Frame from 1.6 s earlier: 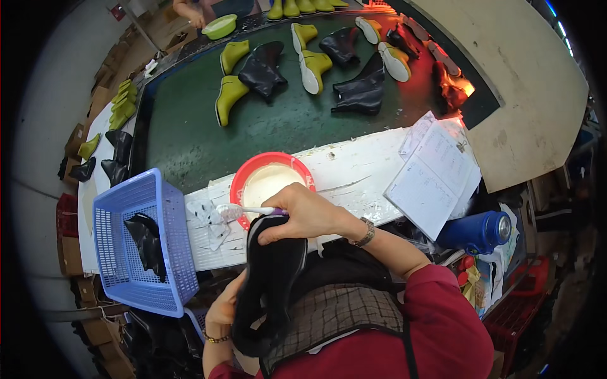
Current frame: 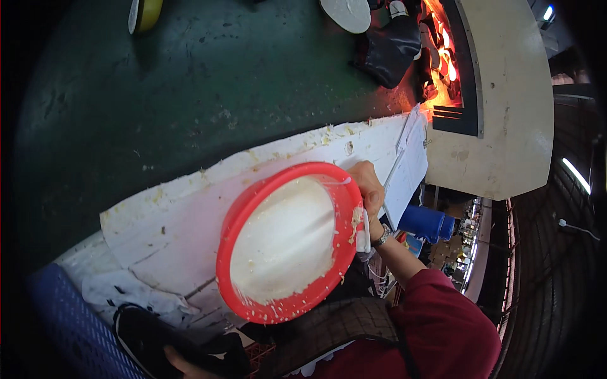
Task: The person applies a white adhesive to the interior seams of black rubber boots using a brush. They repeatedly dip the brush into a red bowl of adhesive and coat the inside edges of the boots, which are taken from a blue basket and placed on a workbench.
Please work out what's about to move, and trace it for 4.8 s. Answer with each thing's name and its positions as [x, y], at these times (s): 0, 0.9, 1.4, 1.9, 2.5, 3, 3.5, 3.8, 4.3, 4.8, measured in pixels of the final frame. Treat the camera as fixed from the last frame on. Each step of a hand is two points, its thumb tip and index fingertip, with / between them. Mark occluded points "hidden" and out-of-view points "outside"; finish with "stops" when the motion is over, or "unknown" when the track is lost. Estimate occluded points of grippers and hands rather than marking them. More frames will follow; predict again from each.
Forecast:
white and purple glue toothbrush: [364, 230] [370, 234] [357, 225] [351, 182] [380, 265] [363, 271] [334, 199] [341, 188] [348, 257] [367, 300]
black boot upper: hidden hidden [157, 338] [216, 377] [317, 352] outside [157, 300] [145, 317] [319, 368] outside
right hand: [368, 196]/[345, 186] [370, 197]/[344, 186] [367, 190]/[338, 178] [365, 196]/[359, 184] [391, 253]/[401, 247] [374, 266]/[375, 257] [349, 198]/[349, 191] [355, 195]/[353, 186] [364, 252]/[362, 247] [373, 288]/[390, 288]

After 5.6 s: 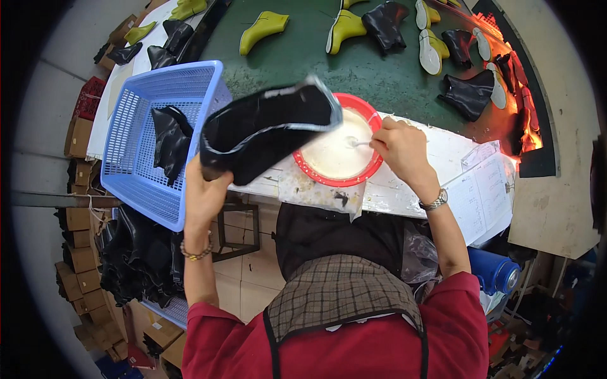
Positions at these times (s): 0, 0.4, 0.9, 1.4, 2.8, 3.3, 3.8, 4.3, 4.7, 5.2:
white and purple glue toothbrush: [366, 143] [346, 130] [337, 129] [315, 133] [389, 132] [378, 145] [363, 123] [354, 123] [370, 145] [384, 138]
black boot upper: [266, 131] [274, 165] [299, 180] [329, 207] [395, 76] stops
black boot upper: [171, 140] [171, 140] [171, 140] [171, 140] [171, 140] [166, 111] [288, 207] [288, 213] [260, 151] [261, 145]
left hand: [224, 173]/[224, 145] [223, 196]/[233, 164] [237, 209]/[259, 175] [273, 222]/[298, 193] [160, 83]/[139, 80] [154, 103]/[149, 98] [281, 213]/[293, 178] [279, 218]/[292, 190] [262, 152]/[247, 125] [244, 193]/[244, 149]
right hand: [373, 141]/[378, 138] [366, 129]/[367, 119] [354, 129]/[352, 119] [335, 132]/[334, 119] [398, 142]/[396, 134] [387, 147]/[390, 145] [384, 128]/[383, 113] [368, 125]/[367, 114] [377, 142]/[381, 140] [392, 143]/[394, 138]

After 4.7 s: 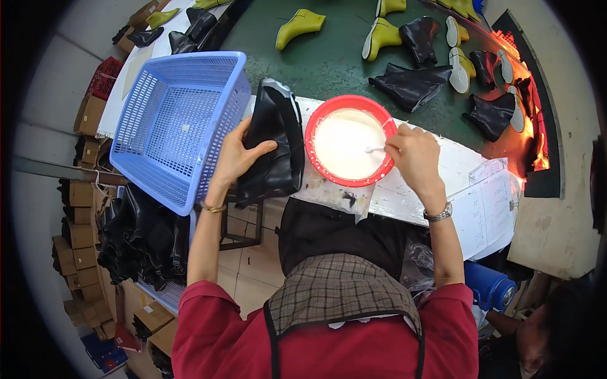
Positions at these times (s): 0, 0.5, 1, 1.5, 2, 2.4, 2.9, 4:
white and purple glue toothbrush: [381, 149] [396, 144] [367, 138] [379, 134] [360, 170] [381, 141] [366, 153] [401, 173]
black boot upper: [273, 144] [274, 138] [303, 139] [312, 115] [314, 94] [272, 123] [279, 171] [278, 175]
left hand: [276, 144]/[263, 116] [253, 183]/[258, 140] [280, 191]/[277, 152] [296, 165]/[281, 127] [293, 135]/[286, 100] [246, 155]/[248, 139] [240, 189]/[249, 165] [228, 170]/[223, 150]
right hand: [388, 147]/[392, 145] [403, 149]/[405, 144] [378, 146]/[378, 137] [385, 143]/[390, 130] [374, 178]/[376, 168] [390, 142]/[395, 139] [384, 153]/[384, 137] [409, 172]/[409, 161]

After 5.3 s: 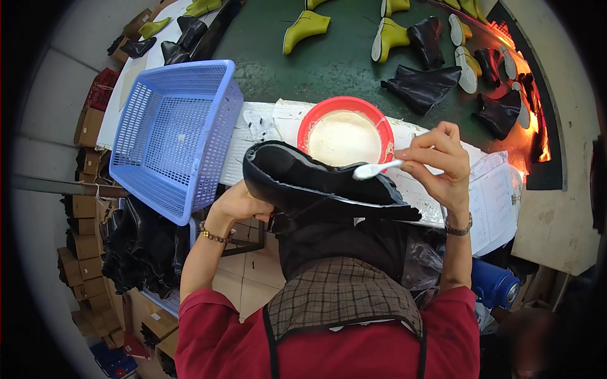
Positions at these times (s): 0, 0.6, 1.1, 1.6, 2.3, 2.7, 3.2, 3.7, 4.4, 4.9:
white and purple glue toothbrush: [387, 166] [347, 156] [391, 155] [415, 123] [436, 124] [428, 119] [427, 119] [428, 119] [430, 116] [398, 92]
black boot upper: [318, 188] [343, 205] [298, 176] [298, 62] [374, 12] stops
black boot upper: hidden hidden hidden hidden [104, 277] [104, 277] [109, 274] [109, 273] [105, 264] [123, 254]
left hand: [268, 207]/[279, 196] [296, 221]/[317, 209] [255, 211]/[274, 186] [279, 99]/[288, 94] [289, 74]/[294, 45] [149, 231]/[141, 233] [122, 240]/[109, 235] [97, 250]/[94, 249] [108, 269]/[103, 271] [107, 278]/[104, 245]
right hand: [400, 167]/[401, 155] [369, 155]/[366, 142] [394, 159]/[396, 147] [413, 136]/[412, 132] [433, 134]/[430, 129] [425, 130]/[423, 124] [425, 130]/[423, 125] [425, 130]/[423, 125] [428, 128]/[424, 123] [403, 113]/[403, 101]

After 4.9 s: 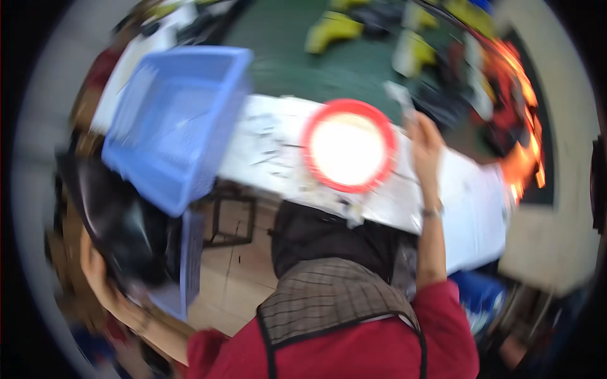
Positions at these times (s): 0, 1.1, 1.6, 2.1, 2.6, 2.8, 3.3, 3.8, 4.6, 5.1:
white and purple glue toothbrush: [406, 104] [300, 192] [385, 154] [383, 155] [392, 145] [375, 129] [314, 135] [402, 120] [400, 141] [390, 162]
black boot upper: [119, 223] [379, 257] [321, 224] [320, 209] [326, 186] [329, 198] [343, 65] [329, 105] [356, 139] [354, 107]
left hand: [94, 247]/[95, 213] [313, 278]/[339, 231] [306, 196]/[316, 200] [339, 187]/[333, 183] [333, 155]/[330, 150] [338, 173]/[336, 161] [293, 33]/[294, 32] [313, 152]/[277, 88] [316, 200]/[302, 123] [323, 167]/[297, 94]
right hand: [408, 124]/[409, 114] [324, 187]/[320, 168] [394, 161]/[398, 158] [398, 163]/[400, 153] [398, 149]/[399, 140] [387, 131]/[387, 122] [321, 149]/[314, 127] [406, 140]/[408, 126] [411, 151]/[413, 138] [400, 172]/[405, 157]

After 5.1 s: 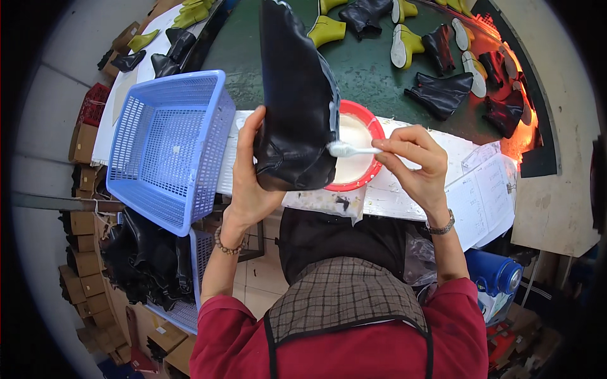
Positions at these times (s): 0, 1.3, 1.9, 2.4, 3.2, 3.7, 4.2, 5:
white and purple glue toothbrush: [363, 151] [349, 130] [336, 131] [365, 141] [346, 132] [353, 130] [423, 118] [425, 113]
black boot upper: [296, 109] [281, 183] [282, 195] [276, 185] [306, 193] [311, 194] [370, 60] [375, 72]
left hand: [301, 171]/[256, 109] [212, 232]/[249, 188] [215, 246]/[232, 202] [213, 232]/[241, 189] [247, 230]/[278, 194] [244, 225]/[290, 187] [366, 70]/[372, 37] [155, 249]/[137, 237]
right hand: [377, 157]/[376, 142] [368, 135]/[364, 120] [353, 135]/[346, 124] [374, 139]/[375, 136] [365, 134]/[359, 123] [367, 132]/[363, 119] [419, 128]/[417, 126] [424, 120]/[419, 121]

